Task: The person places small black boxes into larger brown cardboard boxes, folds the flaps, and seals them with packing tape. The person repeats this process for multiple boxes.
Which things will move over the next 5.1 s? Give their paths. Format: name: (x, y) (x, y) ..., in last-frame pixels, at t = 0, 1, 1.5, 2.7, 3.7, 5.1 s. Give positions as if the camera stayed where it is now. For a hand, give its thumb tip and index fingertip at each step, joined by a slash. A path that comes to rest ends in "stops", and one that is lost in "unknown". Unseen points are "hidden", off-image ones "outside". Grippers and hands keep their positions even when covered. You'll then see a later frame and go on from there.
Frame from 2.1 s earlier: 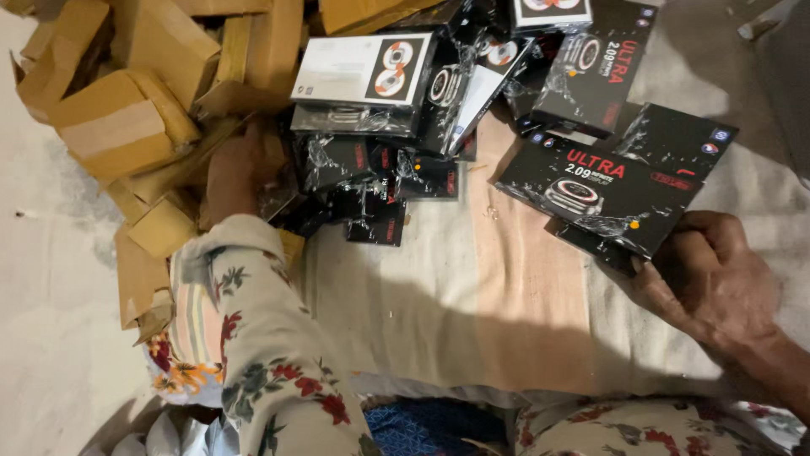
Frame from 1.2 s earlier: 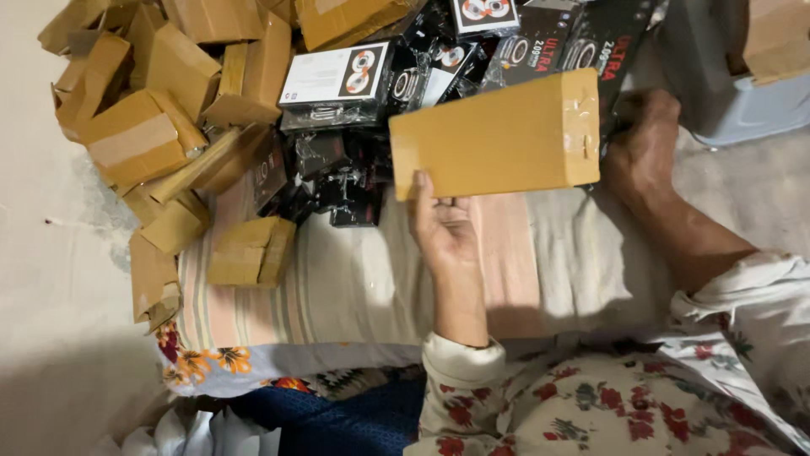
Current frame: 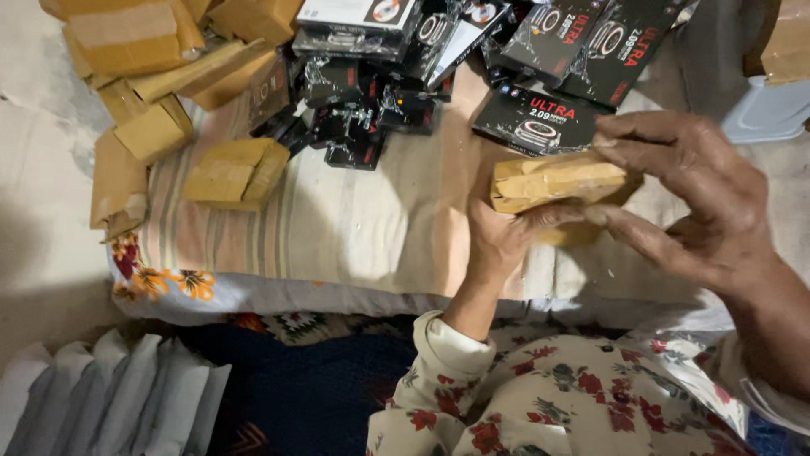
flat brown cardboard box: (557, 193) (618, 231) (610, 195) (568, 244) (581, 103) (557, 131)
black ULTRA smartwatch box: (542, 123) (542, 123) (542, 123) (536, 113) (675, 147) hidden
left hand: (573, 216)/(538, 168) (600, 206)/(576, 161) (575, 201)/(553, 169) (482, 237)/(512, 220) (517, 113)/(549, 98) (519, 127)/(504, 110)
right hand: (600, 212)/(611, 151) (674, 143)/(669, 194) (630, 181)/(668, 132) (547, 169)/(569, 102) (710, 268)/(688, 244) (609, 120)/(602, 108)

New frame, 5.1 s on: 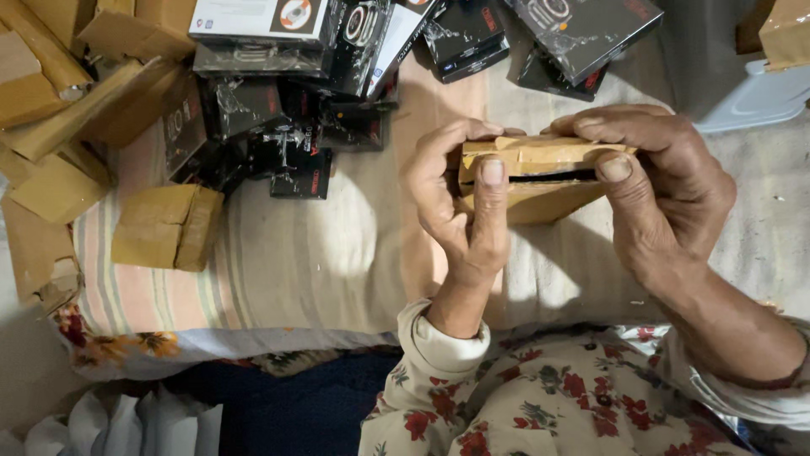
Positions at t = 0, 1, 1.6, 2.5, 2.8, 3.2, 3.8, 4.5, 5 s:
flat brown cardboard box: (542, 177) (528, 155) (550, 144) (537, 149) (562, 148) (599, 137) (582, 116) stops
strip of brown packing tape: hidden hidden hidden hidden hidden outside (799, 22) (774, 62) (783, 70)
left hand: (492, 166)/(469, 137) (545, 223)/(547, 128) (552, 176)/(520, 122) (613, 185)/(589, 64) (630, 192)/(632, 84) (663, 106)/(611, 53) outside (769, 5)/outside (779, 13)/(713, 26)
right hand: (609, 156)/(597, 133) (602, 168)/(643, 133) (611, 162)/(639, 114) outside outside outside outside (801, 72)/outside (784, 93)/(804, 85)

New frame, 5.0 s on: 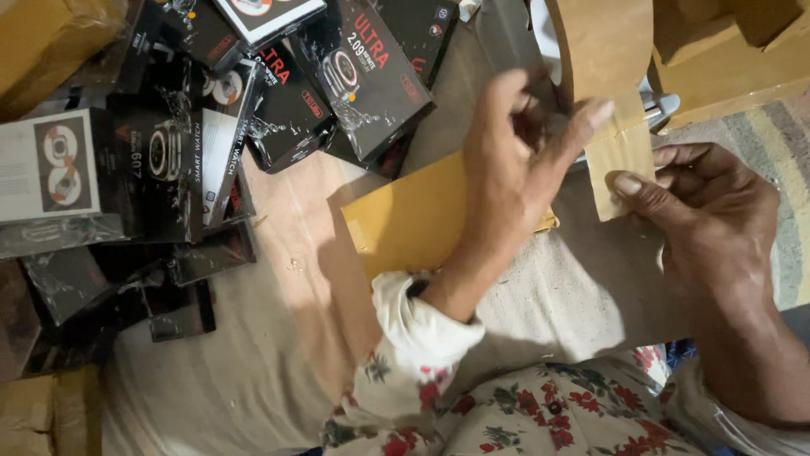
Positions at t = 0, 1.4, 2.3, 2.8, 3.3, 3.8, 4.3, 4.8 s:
flat brown cardboard box: (437, 215) (437, 215) (437, 215) (437, 215) (383, 269) (440, 205) (459, 208) (455, 223)
strip of brown packing tape: (620, 162) (533, 330) (460, 326) (437, 304) (451, 306) (438, 181) (438, 183) (422, 221)
left hand: (598, 117)/(545, 124) (525, 343)/(517, 328) (447, 339)/(439, 347) (428, 320)/(419, 331) (429, 360)/(428, 247) (504, 254)/(327, 195) (482, 267)/(370, 170) (467, 259)/(374, 211)
right hand: (630, 180)/(647, 164) (553, 326)/(557, 285) (478, 332)/(488, 259) (455, 311)/(475, 258) (458, 305)/(475, 251) (501, 295)/(518, 195) (499, 193)/(514, 134) (446, 240)/(466, 197)

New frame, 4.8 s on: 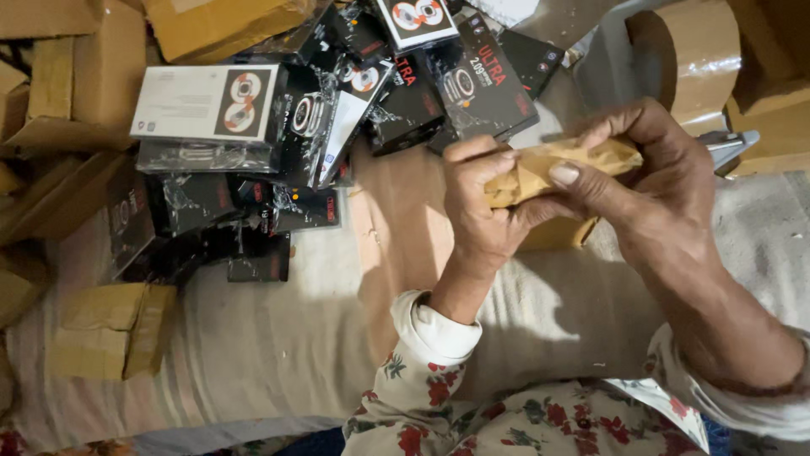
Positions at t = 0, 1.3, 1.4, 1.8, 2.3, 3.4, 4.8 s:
flat brown cardboard box: (557, 184) (505, 203) (498, 208) (511, 201) (526, 225) (534, 219) (526, 214)
left hand: (567, 208)/(496, 159) (464, 161)/(448, 135) (432, 177)/(417, 160) (461, 167)/(432, 143) (488, 198)/(460, 186) (499, 279)/(485, 208) (509, 197)/(471, 178)
right hand: (568, 177)/(589, 147) (584, 164)/(576, 157) (562, 150)/(568, 156) (533, 168)/(562, 136) (542, 193)/(571, 180) (551, 271)/(560, 192) (524, 212)/(546, 162)

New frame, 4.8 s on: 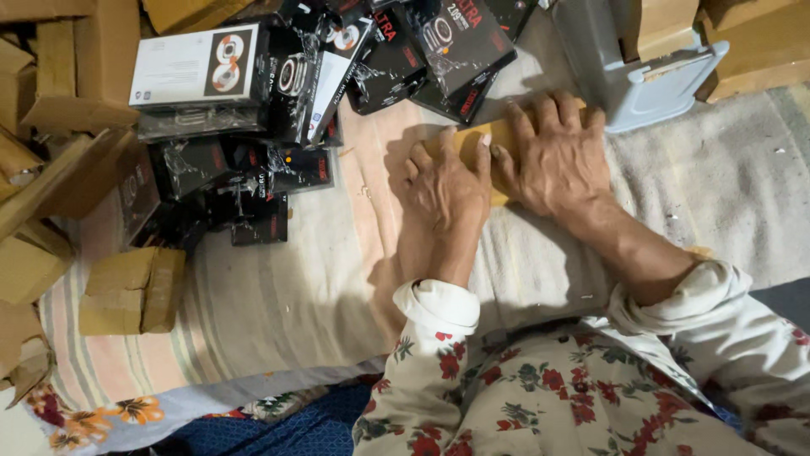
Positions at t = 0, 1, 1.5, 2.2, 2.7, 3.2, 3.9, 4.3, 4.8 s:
flat brown cardboard box: (504, 155) (497, 148) (495, 153) (524, 168) hidden hidden hidden hidden hidden
left hand: (486, 140)/(450, 127) (469, 128)/(447, 123) (463, 136)/(447, 126) (369, 169)/(399, 129) (406, 156)/(420, 152) (395, 158)/(425, 158) (405, 83)/(413, 95) outside outside
right hand: (500, 151)/(518, 101) (509, 124)/(517, 103) (506, 135)/(520, 107) (561, 221)/(533, 126) (634, 105)/(664, 32) (493, 147)/(514, 93) (492, 57)/(519, 27) (487, 45)/(505, 27) (470, 49)/(495, 34)

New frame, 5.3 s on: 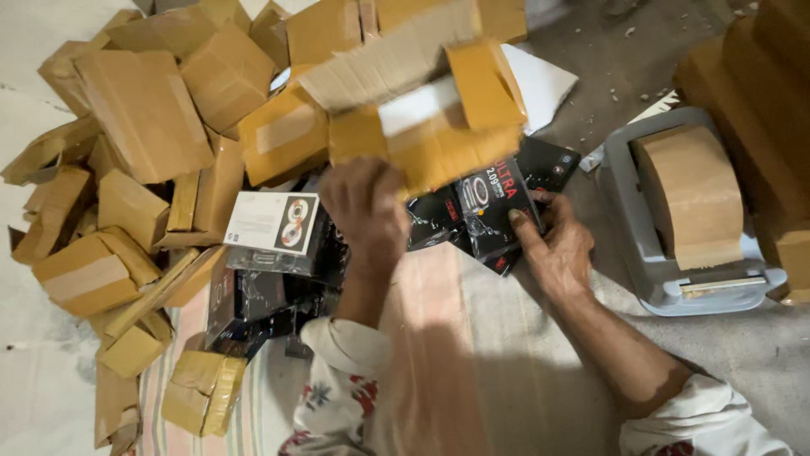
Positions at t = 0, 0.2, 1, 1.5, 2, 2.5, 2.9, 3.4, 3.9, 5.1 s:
black ULTRA smartwatch box: (496, 200) (488, 237) (497, 200) (495, 215) (495, 215) (495, 215) (499, 197) (599, 331) (506, 333) (503, 364)
brown cardboard box with white lining: (424, 114) (445, 166) (497, 332) (502, 346) (516, 350) (495, 361) (494, 371) (503, 357) (481, 368) (494, 354)
left hand: (397, 176)/(394, 166) (409, 219)/(411, 218) (481, 406)/(458, 372) (448, 377)/(435, 338) (486, 425)/(466, 348) (477, 415)/(467, 381) (462, 414)/(466, 403) (461, 380)/(467, 378) (462, 415)/(466, 407) (525, 410)/(503, 319)
right hand: (515, 213)/(531, 196) (515, 219)/(531, 208) (529, 211)/(535, 206) (570, 340)/(583, 274) (644, 375)/(661, 299) (562, 312)/(579, 268) (478, 254)/(512, 183) (609, 344)/(571, 282) (550, 377)/(514, 298) (529, 356)/(512, 306)

